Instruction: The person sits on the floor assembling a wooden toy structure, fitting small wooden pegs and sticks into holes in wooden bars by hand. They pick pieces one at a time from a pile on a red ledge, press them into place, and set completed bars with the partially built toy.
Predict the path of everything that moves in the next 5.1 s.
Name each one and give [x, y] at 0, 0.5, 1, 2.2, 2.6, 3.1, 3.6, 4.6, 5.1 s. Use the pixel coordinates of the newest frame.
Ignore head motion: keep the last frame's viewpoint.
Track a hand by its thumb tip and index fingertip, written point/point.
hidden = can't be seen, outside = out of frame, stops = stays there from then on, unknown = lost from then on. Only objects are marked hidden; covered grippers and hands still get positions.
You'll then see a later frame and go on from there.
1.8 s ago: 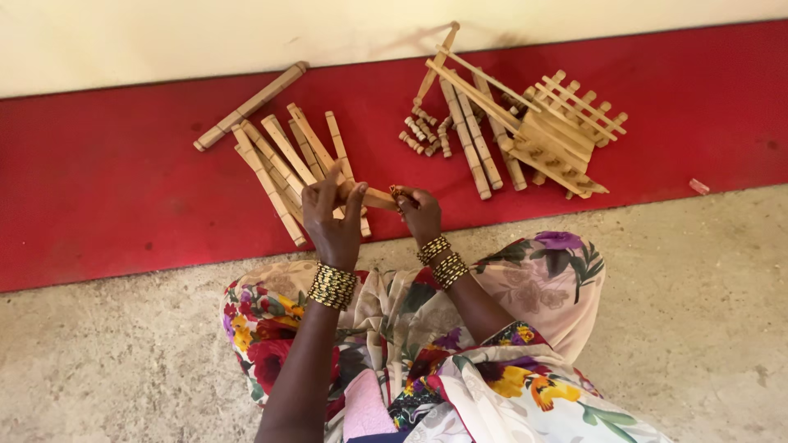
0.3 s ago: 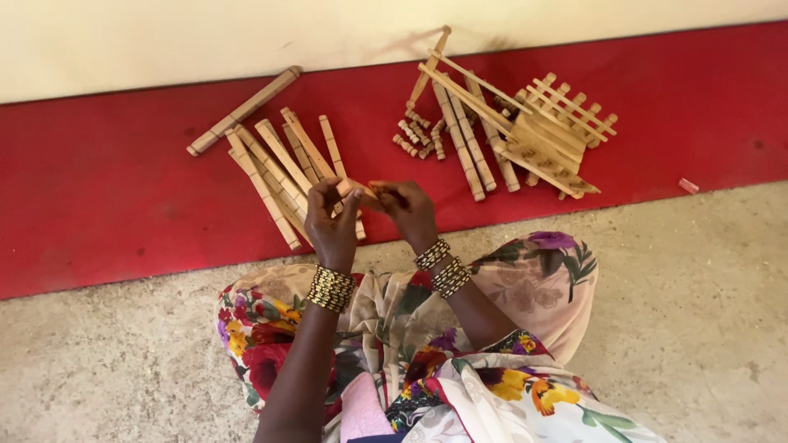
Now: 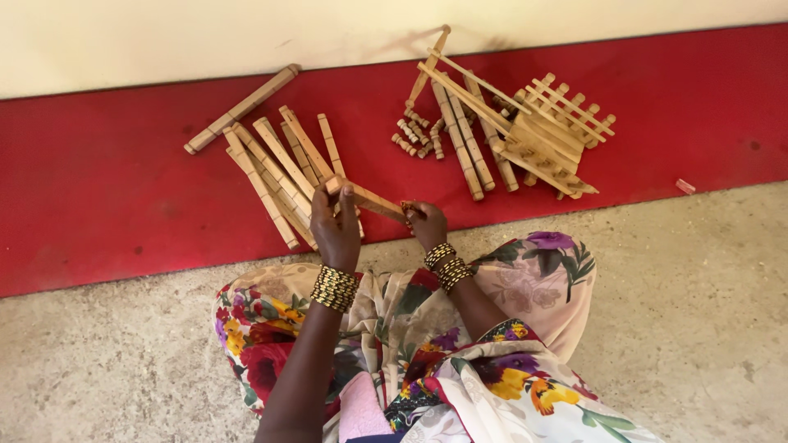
grooved wooden bar: [368, 201] [361, 186] [368, 195] [369, 195] [383, 202] [365, 190] [371, 199] [365, 197] [370, 207]
small orange-brown rag: [408, 209] [377, 184] [394, 210] hidden [384, 191] [371, 174] [413, 217] [388, 202] [410, 228]
left hand: [348, 190]/[337, 185] [360, 183]/[344, 159] [357, 181]/[344, 159] [383, 182]/[375, 176] [376, 193]/[366, 174] [360, 189]/[357, 172] [341, 183]/[338, 165] [345, 180]/[344, 167] [336, 185]/[329, 173]
right hand: [404, 206]/[402, 196] [379, 191]/[376, 181] [391, 205]/[388, 198] [375, 183]/[372, 171] [392, 179]/[385, 174] [376, 187]/[375, 170] [406, 204]/[403, 202] [381, 195]/[380, 183] [402, 215]/[401, 208]

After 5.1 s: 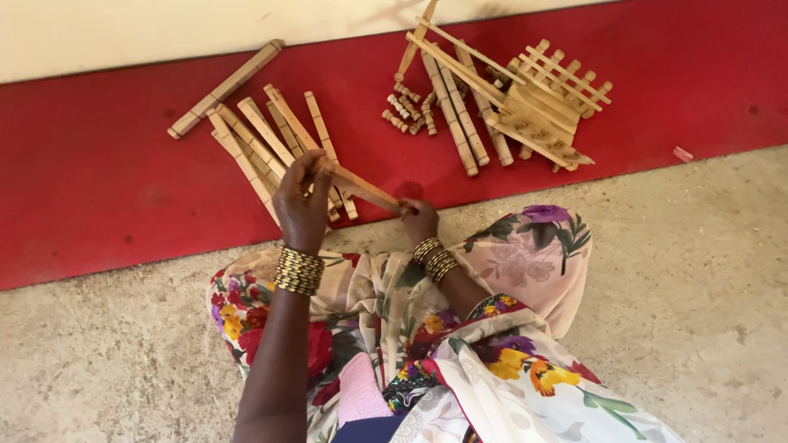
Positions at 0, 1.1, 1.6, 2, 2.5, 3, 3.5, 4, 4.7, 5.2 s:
grooved wooden bar: [362, 187] [361, 182] [357, 167] [362, 176] [342, 170] [361, 177] [348, 176] [351, 173] [357, 177] [336, 183]
small orange-brown rag: [405, 207] [406, 205] [372, 162] [404, 193] [352, 172] [405, 186] [369, 173] [381, 176] [398, 185] [368, 180]
left hand: [326, 165]/[319, 153] [333, 156]/[317, 155] [347, 163]/[343, 147] [322, 168]/[322, 152] [332, 172]/[336, 149] [339, 174]/[326, 157] [330, 171]/[322, 154] [334, 173]/[309, 142] [327, 175]/[319, 152] [311, 180]/[297, 162]
right hand: [396, 194]/[394, 187] [392, 190]/[392, 182] [367, 163]/[366, 149] [399, 177]/[398, 173] [350, 173]/[349, 157] [399, 169]/[396, 162] [364, 164]/[360, 154] [378, 162]/[373, 155] [391, 173]/[387, 167] [367, 178]/[363, 168]

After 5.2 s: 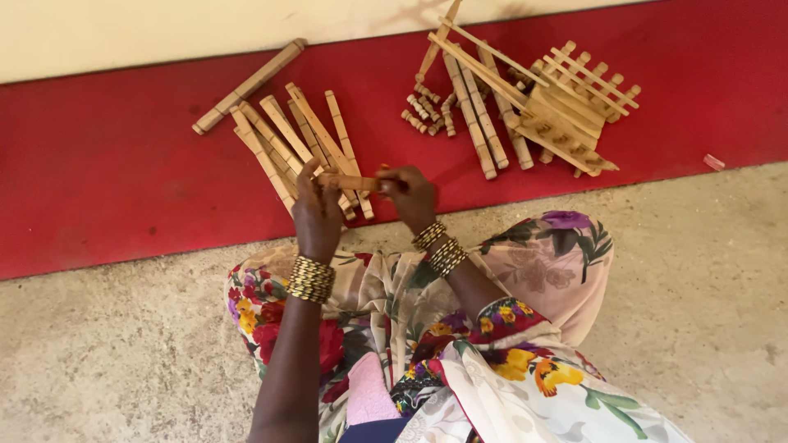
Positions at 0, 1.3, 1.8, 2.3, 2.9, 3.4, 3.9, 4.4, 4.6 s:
grooved wooden bar: [353, 182] [378, 182] [369, 171] [378, 186] [372, 180] [385, 181] stops
small orange-brown rag: [385, 180] [406, 183] [387, 180] [429, 196] [389, 179] [424, 197] [396, 167] [400, 173] [406, 174]
left hand: [328, 179]/[316, 160] [362, 183]/[355, 163] [360, 167]/[351, 147] [335, 180]/[328, 155] [371, 176]/[364, 157] [358, 173]/[352, 152] stops
right hand: [384, 178]/[380, 168] [399, 172]/[396, 167] [383, 177]/[379, 163] [427, 183]/[423, 178] [389, 175]/[386, 161] [419, 183]/[413, 175] [408, 160]/[401, 149] [402, 172]/[398, 165] [412, 170]/[404, 165]

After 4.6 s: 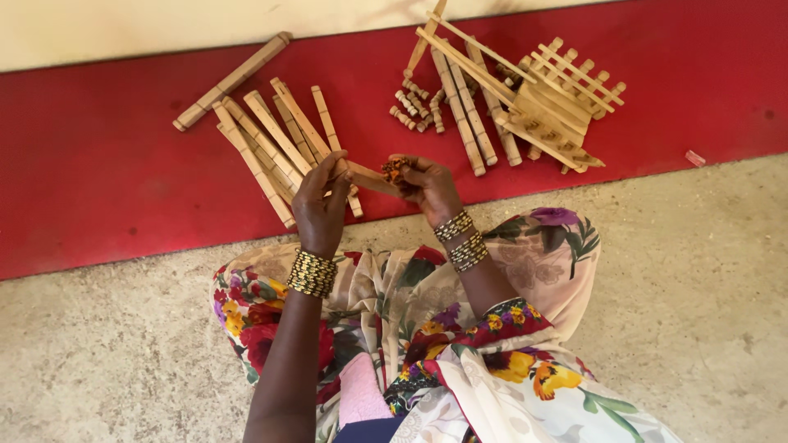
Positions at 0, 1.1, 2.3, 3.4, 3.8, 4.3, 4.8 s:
grooved wooden bar: [371, 180] [374, 186] [359, 173] [362, 197] [369, 188] [364, 190] [363, 172]
small orange-brown rag: [395, 171] [424, 191] [376, 176] [400, 199] [383, 182] [404, 196] [379, 173]
left hand: [348, 172]/[340, 150] [336, 175]/[322, 159] [359, 176]/[355, 154] [328, 174]/[322, 160] [355, 167]/[358, 154] [340, 173]/[318, 145] [371, 176]/[358, 147]
right hand: [401, 167]/[393, 162] [417, 178]/[415, 178] [369, 175]/[368, 163] [392, 190]/[390, 184] [378, 176]/[375, 164] [398, 183]/[395, 178] [381, 174]/[377, 157]

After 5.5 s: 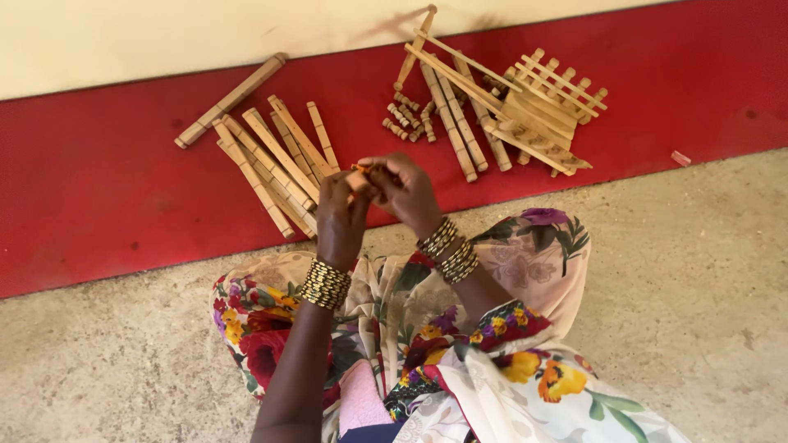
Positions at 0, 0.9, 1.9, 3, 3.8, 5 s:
grooved wooden bar: [359, 185] [355, 174] [357, 175] [373, 196] [362, 204] [352, 210]
small orange-brown rag: [366, 171] [371, 182] [374, 178] [401, 200] [401, 200] [397, 205]
left hand: [366, 185]/[363, 179] [356, 179]/[349, 154] [356, 179]/[346, 158] [359, 189]/[353, 169] [333, 196]/[321, 177] [316, 204]/[297, 182]
right hand: [376, 172]/[369, 164] [375, 177]/[372, 166] [370, 187]/[368, 167] [394, 193]/[387, 186] [393, 186]/[389, 182] [394, 206]/[388, 191]

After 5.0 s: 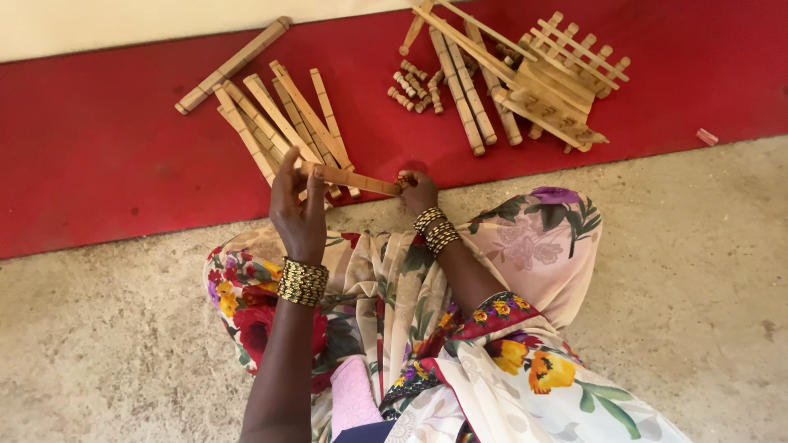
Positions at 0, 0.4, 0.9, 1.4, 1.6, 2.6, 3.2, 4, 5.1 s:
grooved wooden bar: [352, 180] [342, 170] [341, 171] [337, 169] [341, 174] [340, 158] [341, 155] [349, 162] [358, 170]
small orange-brown rag: [403, 182] [366, 169] [375, 178] [357, 169] [375, 181] [356, 156] [355, 147] [363, 153] [386, 180]
left hand: [314, 172]/[296, 149] [327, 171]/[325, 149] [317, 159]/[307, 143] [325, 163]/[320, 139] [317, 167]/[313, 144] [336, 163]/[330, 136] [342, 160]/[336, 137] [356, 167]/[345, 148] [340, 162]/[333, 143]
right hand: [399, 182]/[394, 168] [368, 175]/[366, 159] [370, 188]/[367, 167] [363, 165]/[353, 159] [376, 173]/[364, 166] [354, 168]/[360, 142] [360, 156]/[357, 140] [369, 155]/[362, 144] [377, 167]/[372, 163]

